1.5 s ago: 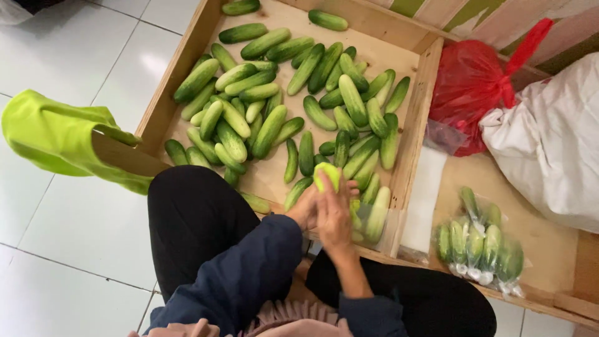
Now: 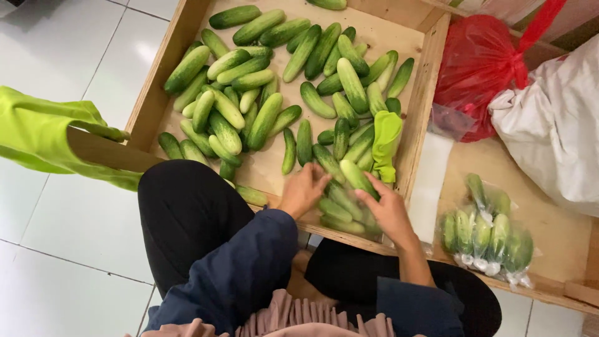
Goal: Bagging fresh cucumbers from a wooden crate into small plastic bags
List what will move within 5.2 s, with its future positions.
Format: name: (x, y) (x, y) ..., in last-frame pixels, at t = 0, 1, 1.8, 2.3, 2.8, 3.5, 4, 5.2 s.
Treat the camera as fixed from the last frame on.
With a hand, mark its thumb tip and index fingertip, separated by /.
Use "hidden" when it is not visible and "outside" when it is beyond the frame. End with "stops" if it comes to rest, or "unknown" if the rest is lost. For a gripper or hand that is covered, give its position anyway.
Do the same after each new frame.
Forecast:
pale-tipped green cucumber: (358, 179) (385, 171) (414, 171) (415, 172) (418, 172) (398, 191) (387, 199) (352, 188)
small clear plastic bag: (348, 208) (345, 198) (313, 171) (313, 174) (332, 174) (345, 186) (339, 196) (344, 193)
left hand: (331, 177)/(318, 174) (325, 180)/(318, 180) (370, 189)/(380, 185) (370, 183)/(373, 179) (357, 175)/(352, 174) (348, 181)/(345, 171) (351, 186)/(351, 182) (351, 167)/(348, 173)
right hand: (355, 192)/(362, 172) (386, 181)/(392, 166) (412, 177)/(420, 163) (413, 178)/(422, 164) (418, 180)/(426, 164) (408, 199)/(405, 180) (386, 202)/(386, 185) (352, 198)/(370, 167)

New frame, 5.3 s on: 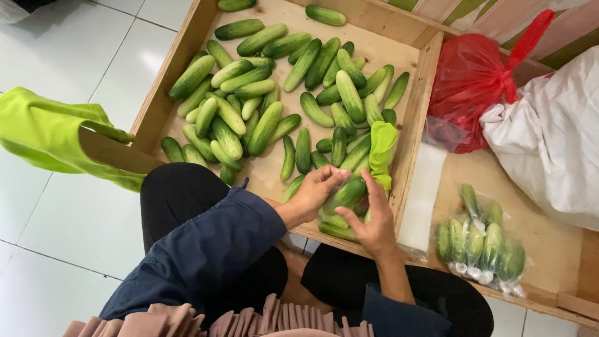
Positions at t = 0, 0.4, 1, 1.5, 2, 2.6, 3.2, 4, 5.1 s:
pale-tipped green cucumber: (346, 196) (342, 202) (339, 206) (333, 213) (338, 209) (349, 198) (360, 187) (348, 199) (332, 218)
small clear plastic bag: (340, 198) (337, 198) (343, 191) (345, 197) (353, 192) (363, 183) (395, 181) (384, 180) (346, 194)
left hand: (347, 172)/(344, 179) (350, 168)/(347, 176) (350, 157)/(348, 167) (356, 168)/(356, 176) (351, 158)/(352, 167) (347, 146)/(360, 150) (348, 193)/(352, 172) (344, 219)/(351, 195) (352, 233)/(360, 209)
right hand: (335, 206)/(363, 168) (340, 201)/(362, 174) (350, 199)/(362, 185) (378, 192)/(382, 193) (320, 205)/(334, 212) (335, 200)/(335, 203) (385, 190)/(385, 187) (357, 203)/(360, 188) (352, 196)/(351, 194)

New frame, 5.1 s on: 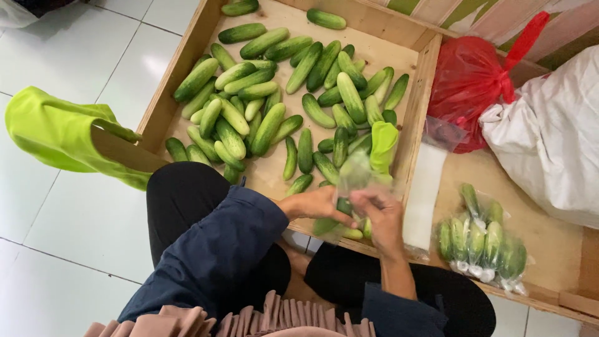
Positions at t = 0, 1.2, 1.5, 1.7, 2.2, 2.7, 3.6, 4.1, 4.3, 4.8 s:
pale-tipped green cucumber: (334, 215) (314, 225) (310, 227) (311, 228) (314, 232) (317, 233) (325, 224) (318, 234) (322, 227) (302, 220)
small clear plastic bag: (348, 192) (351, 207) (347, 209) (348, 207) (344, 215) (346, 211) (350, 204) (344, 219) (340, 213) (322, 222)
left hand: (354, 230)/(362, 207) (352, 230)/(341, 226) (353, 233)/(349, 228) (352, 228)/(349, 227) (356, 234)/(351, 238) (357, 224)/(347, 233) (356, 201)/(354, 215) (356, 217)/(343, 230) (359, 203)/(346, 218) (347, 207)/(333, 221)
right hand: (353, 194)/(353, 191) (445, 184)/(451, 180) (398, 185)/(402, 184) (429, 188)/(434, 176) (381, 182)/(381, 182) (351, 184)/(355, 180) (366, 190)/(365, 189) (441, 182)/(438, 176) (381, 198)/(372, 184) (351, 231)/(343, 227)

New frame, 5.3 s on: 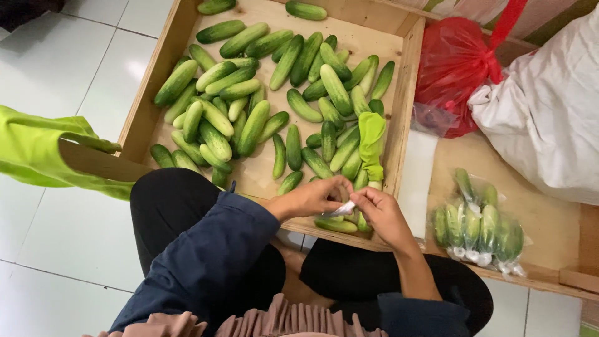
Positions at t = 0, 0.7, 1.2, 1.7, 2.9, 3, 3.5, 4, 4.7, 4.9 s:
left hand: (345, 209)/(353, 192) (340, 190)/(347, 187) (345, 197)/(339, 190) (344, 201)/(338, 195) (338, 198)/(339, 196) (340, 198)/(341, 197) (344, 206)/(344, 196) (341, 198)/(341, 188) (341, 199)/(346, 193) (343, 199)/(348, 191)
right hand: (354, 195)/(351, 203) (349, 197)/(344, 193) (343, 198)/(342, 193) (345, 197)/(344, 194) (341, 202)/(352, 181) (339, 201)/(342, 191) (347, 199)/(348, 196) (341, 201)/(343, 186) (337, 204)/(345, 187) (337, 204)/(344, 190)

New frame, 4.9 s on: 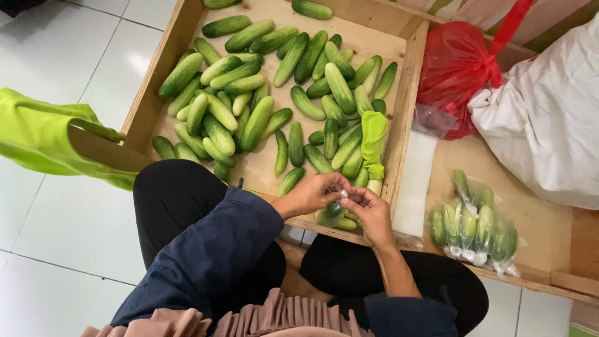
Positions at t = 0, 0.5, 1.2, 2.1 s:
small clear plastic bag: (333, 209) (335, 209) (332, 207) (370, 210)
left hand: (344, 196)/(350, 188) (346, 196)/(349, 188) (340, 194)/(343, 189) (353, 201)/(381, 182)
right hand: (338, 201)/(346, 186) (338, 200)/(346, 189) (346, 195)/(350, 196) (370, 197)/(376, 201)

